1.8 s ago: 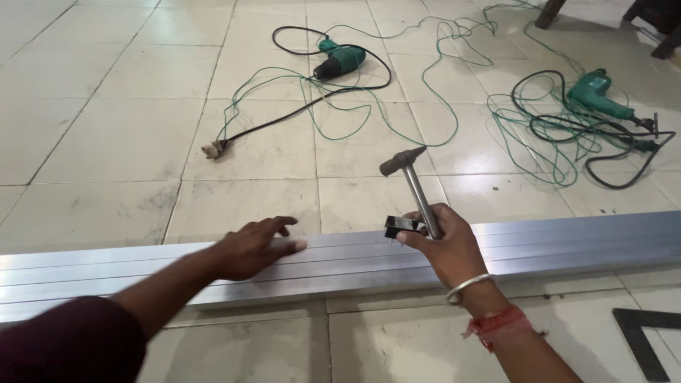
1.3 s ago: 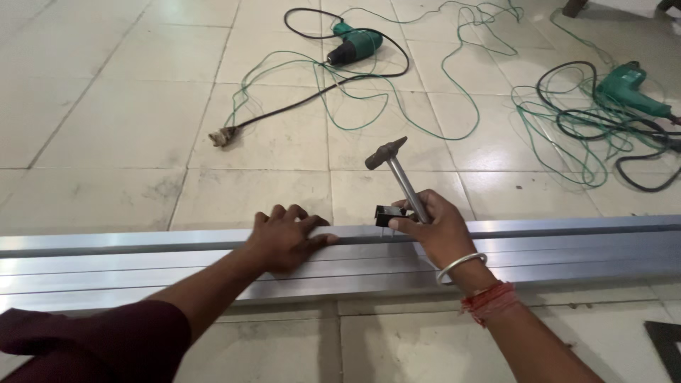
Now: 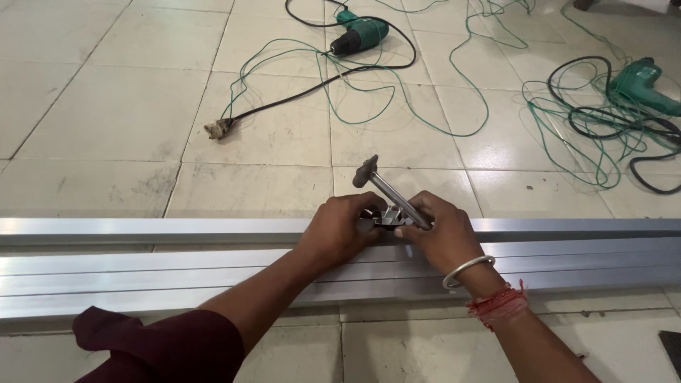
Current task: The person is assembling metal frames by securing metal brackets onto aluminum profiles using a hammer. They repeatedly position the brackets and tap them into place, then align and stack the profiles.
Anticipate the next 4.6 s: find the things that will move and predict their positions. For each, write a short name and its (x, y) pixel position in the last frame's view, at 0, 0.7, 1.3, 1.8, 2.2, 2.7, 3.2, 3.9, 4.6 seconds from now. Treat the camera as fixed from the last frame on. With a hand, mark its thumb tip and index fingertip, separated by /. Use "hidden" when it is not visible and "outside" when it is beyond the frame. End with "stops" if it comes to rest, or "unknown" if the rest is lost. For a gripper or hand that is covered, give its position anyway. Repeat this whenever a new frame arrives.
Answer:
left hand: (380, 234)/(383, 209) (375, 240)/(372, 219) (376, 241)/(373, 217) (379, 241)/(375, 219) stops

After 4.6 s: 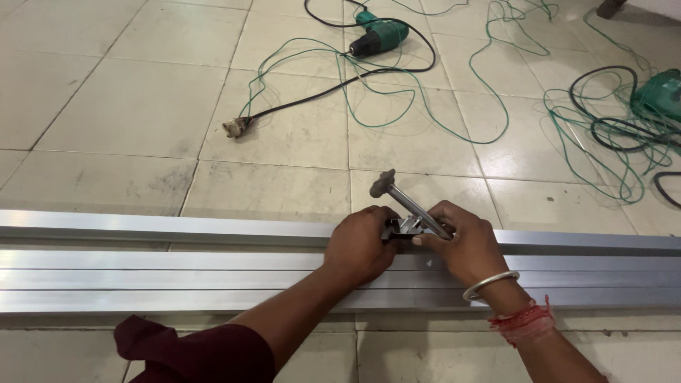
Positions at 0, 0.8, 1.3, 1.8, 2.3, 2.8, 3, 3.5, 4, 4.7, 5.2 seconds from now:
steel-handled hammer: (405, 201) (456, 174) (441, 183) (439, 185) (444, 178) (460, 220) (454, 227) (483, 193) (435, 226) (517, 193) (497, 194)
small black and silver metal bracket: (405, 228) (403, 228) (405, 229) (407, 230) (406, 229) (399, 229) (397, 229) (398, 226) (396, 229) (410, 193) (462, 237)
left hand: (395, 245)/(394, 224) (396, 243)/(394, 224) (395, 247)/(394, 225) (397, 246)/(396, 226) (395, 245)/(396, 225) (391, 243)/(390, 225) (391, 243)/(387, 224) (391, 240)/(389, 221) (389, 243)/(387, 221) (406, 213)/(398, 197) (444, 258)/(438, 236)
right hand: (416, 240)/(429, 225) (456, 206)/(460, 212) (445, 223)/(447, 213) (444, 227)/(446, 215) (461, 209)/(457, 214) (474, 258)/(479, 218) (466, 257)/(468, 223) (494, 248)/(492, 217) (453, 252)/(453, 216) (492, 242)/(498, 244) (457, 255)/(486, 246)

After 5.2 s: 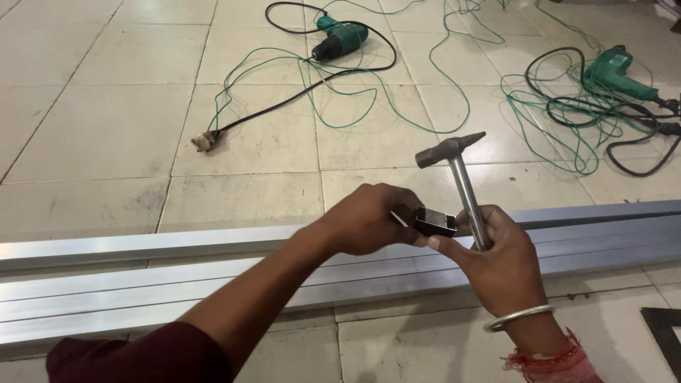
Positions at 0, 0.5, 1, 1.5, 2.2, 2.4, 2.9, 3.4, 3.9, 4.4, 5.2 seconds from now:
steel-handled hammer: (462, 179) (450, 183) (449, 183) (442, 186) (436, 190) (434, 189) (407, 185) (411, 185) (395, 190) (394, 192) (402, 197)
small black and silver metal bracket: (434, 222) (429, 226) (427, 225) (423, 227) (420, 232) (418, 232) (390, 218) (374, 212) (372, 222) (376, 223) (385, 225)
long aluminum profile: (356, 231) (354, 216) (353, 200) stops
long aluminum profile: (360, 256) (360, 256) (360, 256) (358, 251) (360, 250) (361, 248) (357, 232) stops
left hand: (418, 244)/(413, 225) (325, 222)/(324, 214) (368, 256)/(356, 240) (363, 238)/(352, 243) (358, 259)/(352, 245) (355, 257)/(353, 240) (366, 248)/(369, 210) (377, 224)/(369, 208) (364, 238)/(362, 217) (367, 243)/(363, 219) (380, 241)/(375, 221)
right hand: (431, 240)/(458, 229) (427, 242)/(453, 226) (427, 241)/(453, 222) (423, 245)/(447, 223) (421, 247)/(444, 227) (420, 249)/(444, 228) (397, 234)/(413, 217) (410, 228)/(419, 214) (397, 234)/(405, 215) (397, 234)/(405, 215) (408, 238)/(416, 222)

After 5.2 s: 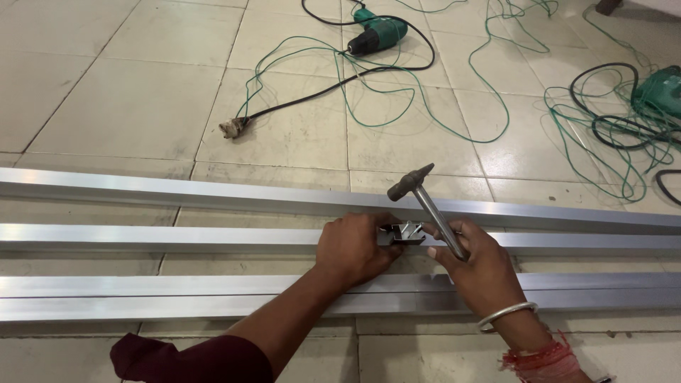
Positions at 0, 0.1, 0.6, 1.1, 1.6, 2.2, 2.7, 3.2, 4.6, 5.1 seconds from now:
steel-handled hammer: (428, 205) (427, 205) (429, 207) (429, 208) (438, 199) (445, 197) (447, 197) (447, 198) (439, 232) (439, 233)
right hand: (431, 250)/(440, 233) (430, 250)/(441, 234) (428, 249)/(440, 235) (430, 252)/(438, 237) (442, 244)/(448, 225) (445, 243)/(452, 228) (446, 244)/(454, 231) (446, 244)/(455, 231) (456, 261)/(451, 217) (458, 261)/(450, 217)

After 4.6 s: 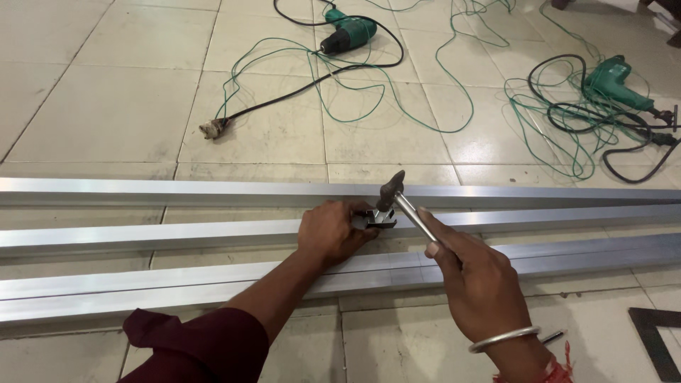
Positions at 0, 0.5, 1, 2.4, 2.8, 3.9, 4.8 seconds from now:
steel-handled hammer: (413, 215) (412, 215) (423, 222) (479, 181) (482, 181) (482, 180) (422, 190)
small black and silver metal bracket: (380, 219) (379, 219) (379, 220) (440, 218) (443, 216) (443, 216) (398, 223)
long aluminum profile: (360, 227) (360, 227) (360, 227) (359, 228) (358, 204) stops
long aluminum profile: (364, 264) (364, 264) (364, 264) (364, 264) (364, 264) (366, 256) (364, 239)
left hand: (376, 235)/(369, 214) (375, 236)/(370, 217) (379, 234)/(370, 216) (335, 232)/(346, 203) (324, 212)/(336, 179) (389, 264)/(376, 246) (388, 246)/(388, 217)
right hand: (428, 240)/(422, 201) (430, 239)/(422, 200) (435, 245)/(433, 208) (446, 235)/(472, 217) (449, 234)/(475, 214) (450, 232)/(475, 212) (406, 234)/(422, 212)

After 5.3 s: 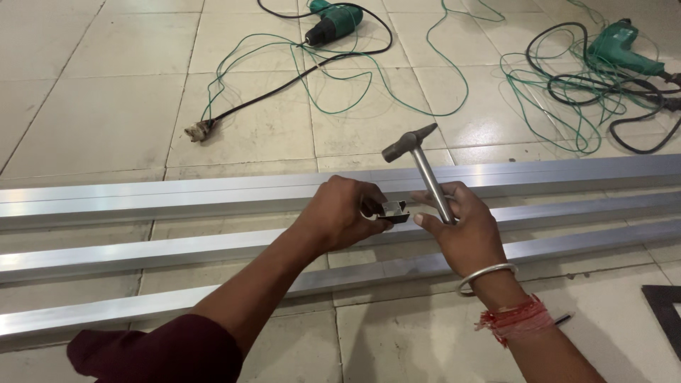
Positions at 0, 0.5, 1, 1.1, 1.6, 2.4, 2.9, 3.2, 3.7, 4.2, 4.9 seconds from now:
steel-handled hammer: (425, 169) (407, 183) (404, 186) (406, 187) (407, 186) (405, 187) (438, 166) (445, 162) (490, 174) (435, 221) (408, 220)
small black and silver metal bracket: (392, 212) (386, 220) (387, 222) (387, 222) (388, 222) (386, 222) (388, 221) (387, 221) (391, 221) (389, 223) (378, 220)
left hand: (388, 226)/(380, 207) (380, 237)/(377, 213) (382, 240)/(375, 218) (384, 239)/(377, 218) (387, 238)/(377, 217) (386, 241)/(377, 217) (383, 237)/(376, 218) (383, 236)/(376, 218) (387, 237)/(377, 217) (386, 237)/(376, 217) (377, 232)/(369, 213)
right hand: (417, 217)/(429, 198) (406, 229)/(414, 205) (407, 230)/(415, 208) (407, 230)/(415, 208) (410, 229)/(416, 210) (406, 227)/(417, 207) (427, 201)/(439, 193) (436, 197)/(444, 189) (494, 218)/(490, 194) (466, 284)/(463, 242) (442, 271)/(428, 220)

